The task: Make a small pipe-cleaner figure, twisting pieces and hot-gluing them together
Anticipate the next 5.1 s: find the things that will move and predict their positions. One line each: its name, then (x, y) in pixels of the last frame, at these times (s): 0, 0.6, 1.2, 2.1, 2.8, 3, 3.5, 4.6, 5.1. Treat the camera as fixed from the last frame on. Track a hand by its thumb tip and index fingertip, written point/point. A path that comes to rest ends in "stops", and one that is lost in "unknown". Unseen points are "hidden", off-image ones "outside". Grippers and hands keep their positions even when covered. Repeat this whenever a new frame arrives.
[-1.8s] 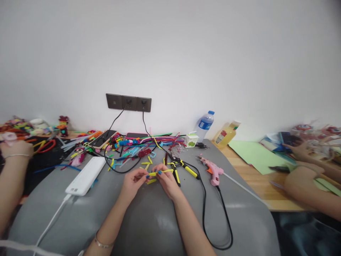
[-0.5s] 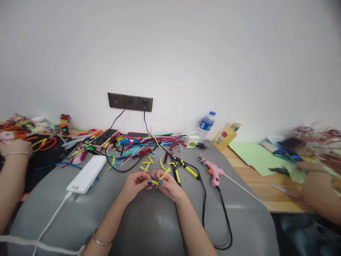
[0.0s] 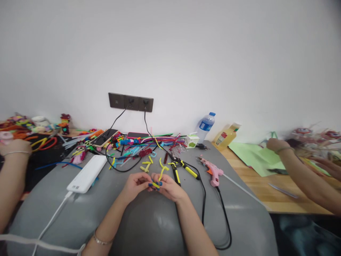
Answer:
long yellow pipe cleaner: (160, 178) (167, 168) (160, 173) (163, 165) (166, 168) (167, 167) (162, 165) (163, 161) (165, 162)
left hand: (153, 183)/(151, 183) (146, 173)/(148, 173) (150, 174)/(151, 176) (152, 178)/(151, 177) (150, 178)/(151, 180) (148, 176)/(148, 176) (155, 172)/(153, 170) (158, 176)/(152, 175) (159, 178)/(156, 179)
right hand: (159, 184)/(157, 185) (161, 171)/(162, 170) (154, 175)/(154, 174) (157, 174)/(158, 174) (158, 175)/(158, 175) (159, 172)/(158, 172) (157, 173)/(157, 174) (160, 174)/(160, 173) (159, 172)/(160, 171)

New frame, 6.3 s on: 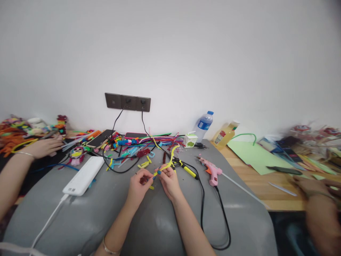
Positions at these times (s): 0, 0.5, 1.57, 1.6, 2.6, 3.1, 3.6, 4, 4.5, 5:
long yellow pipe cleaner: (168, 164) (168, 165) (167, 171) (167, 171) (167, 170) (166, 168) stops
left hand: (152, 177)/(152, 179) (151, 177)/(152, 177) (150, 174)/(151, 171) (150, 174)/(151, 171) (151, 176)/(153, 169) (151, 175)/(153, 172) (150, 176)/(153, 173) (152, 176)/(153, 174) (154, 178)/(154, 179) (154, 177)/(153, 175)

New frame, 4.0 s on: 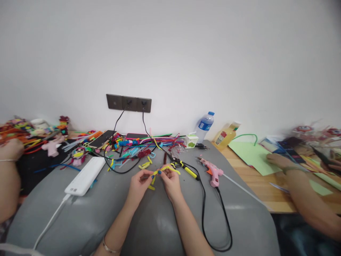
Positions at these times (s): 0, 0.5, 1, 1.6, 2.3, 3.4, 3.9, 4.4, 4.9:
long yellow pipe cleaner: (167, 167) (165, 164) (166, 167) (164, 165) (166, 168) (165, 175) (165, 173) (162, 176) (162, 177)
left hand: (153, 177)/(154, 175) (155, 178)/(155, 180) (155, 177)/(154, 176) (157, 179)/(156, 178) (156, 178)/(156, 175) (157, 183)/(156, 181) (158, 184)/(157, 182) (154, 179)/(155, 176) (153, 179)/(153, 176)
right hand: (159, 171)/(162, 170) (159, 171)/(161, 172) (159, 172)/(159, 172) (160, 171)/(161, 172) (162, 172)/(163, 170) (162, 178)/(161, 177) (164, 175)/(163, 174) (159, 179)/(161, 175) (158, 180)/(161, 177)

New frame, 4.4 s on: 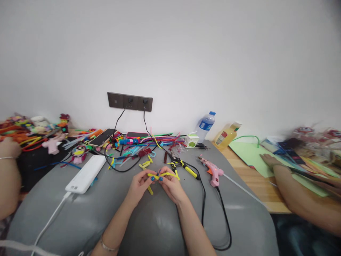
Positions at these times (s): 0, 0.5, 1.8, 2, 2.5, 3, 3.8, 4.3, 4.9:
long yellow pipe cleaner: (163, 175) (162, 176) (161, 179) (161, 181) (157, 188) (161, 176) (161, 175) (161, 175) (158, 174)
left hand: (155, 178)/(156, 175) (154, 177)/(153, 175) (158, 182)/(153, 180) (161, 188)/(155, 185) (158, 197)/(152, 182) (159, 182)/(157, 180) (157, 180)/(151, 183) (158, 181)/(151, 183) (154, 175)/(152, 171)
right hand: (160, 178)/(161, 174) (159, 179)/(161, 175) (161, 180)/(163, 179) (162, 183)/(159, 180) (156, 188)/(154, 187) (161, 174)/(163, 175) (159, 176)/(159, 176) (161, 173)/(160, 174) (157, 176)/(159, 178)

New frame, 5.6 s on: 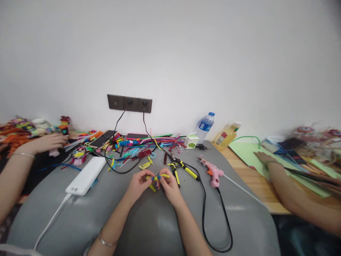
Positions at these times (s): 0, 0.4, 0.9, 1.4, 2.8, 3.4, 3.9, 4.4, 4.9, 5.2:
long yellow pipe cleaner: (158, 177) (157, 177) (153, 177) (150, 176) (154, 179) (156, 180) (155, 180) (153, 178) (152, 177) (148, 175)
left hand: (155, 179)/(154, 177) (155, 179)/(155, 178) (152, 176)/(150, 176) (148, 172)/(146, 174) (155, 182)/(155, 177) (154, 182)/(157, 179) (154, 180)/(157, 177) (154, 179)/(156, 175) (153, 179)/(151, 177) (150, 176)/(149, 174)
right hand: (159, 176)/(159, 178) (159, 174)/(160, 177) (156, 177)/(157, 179) (153, 182)/(150, 179) (157, 178)/(159, 180) (158, 178)/(159, 180) (157, 179)/(160, 182) (158, 178)/(158, 180) (156, 178)/(157, 179) (156, 178)/(154, 178)

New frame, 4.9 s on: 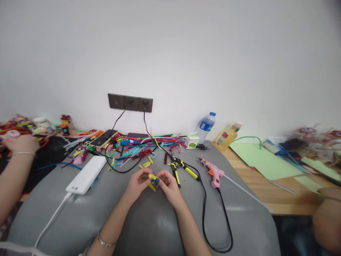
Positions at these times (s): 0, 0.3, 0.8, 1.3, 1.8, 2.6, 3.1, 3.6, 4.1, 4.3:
long yellow pipe cleaner: (152, 177) (148, 174) (133, 168) hidden hidden (143, 169) (143, 169) (143, 172) (150, 177) (151, 177)
short folded yellow pipe-cleaner piece: (152, 187) (152, 187) (152, 187) (152, 187) (151, 185) (159, 182) (158, 182) hidden hidden hidden
short folded yellow pipe-cleaner piece: hidden (154, 179) (154, 179) (154, 179) (152, 181) (152, 176) (151, 178) (158, 173) (155, 177) hidden
left hand: (153, 179)/(151, 176) (151, 176)/(149, 174) (139, 169)/(137, 171) (137, 166)/(134, 182) (140, 167)/(136, 182) (142, 167)/(146, 170) (144, 168)/(146, 175) (145, 169)/(149, 175) (153, 178)/(156, 177) (153, 180)/(157, 176)
right hand: (157, 178)/(157, 179) (156, 178)/(154, 177) (161, 174)/(157, 176) (161, 174)/(157, 177) (149, 184)/(149, 182) (158, 180)/(155, 182) (157, 182)/(152, 180) (160, 176)/(160, 175) (157, 180)/(157, 180) (158, 180)/(157, 180)

